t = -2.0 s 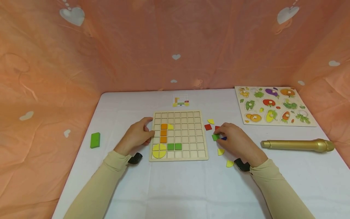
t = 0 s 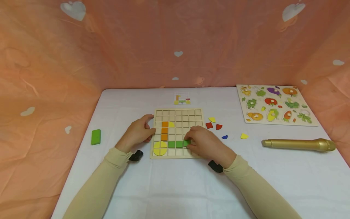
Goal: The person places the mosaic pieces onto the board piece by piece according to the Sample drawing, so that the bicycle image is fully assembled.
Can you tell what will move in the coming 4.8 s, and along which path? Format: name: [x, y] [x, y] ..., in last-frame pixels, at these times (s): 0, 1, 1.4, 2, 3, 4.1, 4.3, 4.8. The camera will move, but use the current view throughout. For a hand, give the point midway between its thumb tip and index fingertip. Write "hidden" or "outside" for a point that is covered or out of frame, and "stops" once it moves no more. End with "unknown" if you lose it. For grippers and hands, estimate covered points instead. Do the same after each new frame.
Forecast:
red quarter-circle mosaic piece: [219, 127] [219, 127] [219, 127] [219, 127] [219, 127] [215, 127] [216, 127] [203, 131]
right hand: [185, 144] [184, 144] [185, 144] [185, 145] [216, 136] [212, 129] [214, 130] [200, 133]

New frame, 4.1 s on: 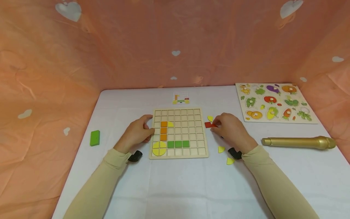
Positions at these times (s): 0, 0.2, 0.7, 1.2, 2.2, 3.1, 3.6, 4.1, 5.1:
red quarter-circle mosaic piece: [214, 126] [215, 127] [202, 130] [192, 136] stops
right hand: [211, 128] [213, 130] [199, 133] [189, 139] [190, 138] [197, 133] [207, 126] stops

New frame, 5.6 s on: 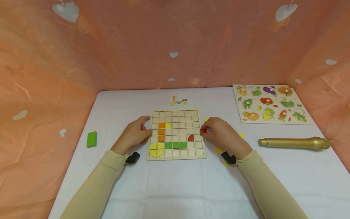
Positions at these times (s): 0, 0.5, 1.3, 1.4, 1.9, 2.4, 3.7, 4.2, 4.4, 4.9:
red square mosaic piece: [203, 131] [198, 137] stops
right hand: [201, 134] [197, 139] [195, 139] [195, 139] [207, 134] [224, 145] [231, 170] [230, 168] [227, 168] [217, 167]

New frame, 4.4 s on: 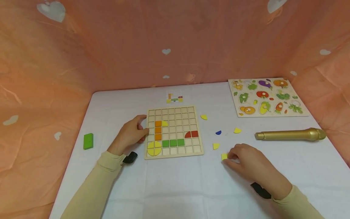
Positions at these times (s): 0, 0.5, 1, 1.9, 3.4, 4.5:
yellow quarter-circle mosaic piece: [224, 156] [220, 159] [214, 157] [187, 142] stops
yellow quarter-circle mosaic piece: [237, 131] [237, 131] [237, 131] [237, 131] [237, 131] [231, 128]
right hand: [225, 163] [214, 163] [211, 159] [186, 145] [235, 141] [228, 131]

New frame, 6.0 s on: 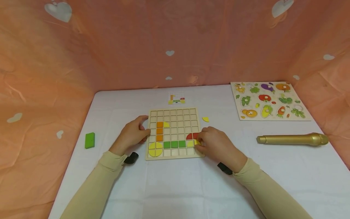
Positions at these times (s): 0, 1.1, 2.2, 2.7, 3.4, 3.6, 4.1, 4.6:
yellow quarter-circle mosaic piece: [206, 119] [206, 119] [206, 119] [206, 122] [195, 144] [192, 148] stops
right hand: [196, 146] [195, 146] [204, 120] [204, 123] [193, 145] [190, 151] stops

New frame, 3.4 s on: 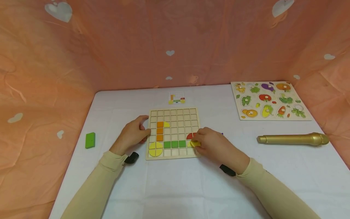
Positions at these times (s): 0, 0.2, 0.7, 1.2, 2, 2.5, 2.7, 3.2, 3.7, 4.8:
yellow quarter-circle mosaic piece: [195, 144] [192, 148] stops
yellow quarter-circle mosaic piece: [217, 148] [217, 148] [217, 148] [217, 148] [217, 148] [217, 148] [217, 149] [218, 148] [214, 148] [198, 150]
right hand: [193, 145] [191, 151] [190, 152] [190, 152] [201, 150] [219, 151] [218, 150] [216, 151] [211, 151] [196, 152]

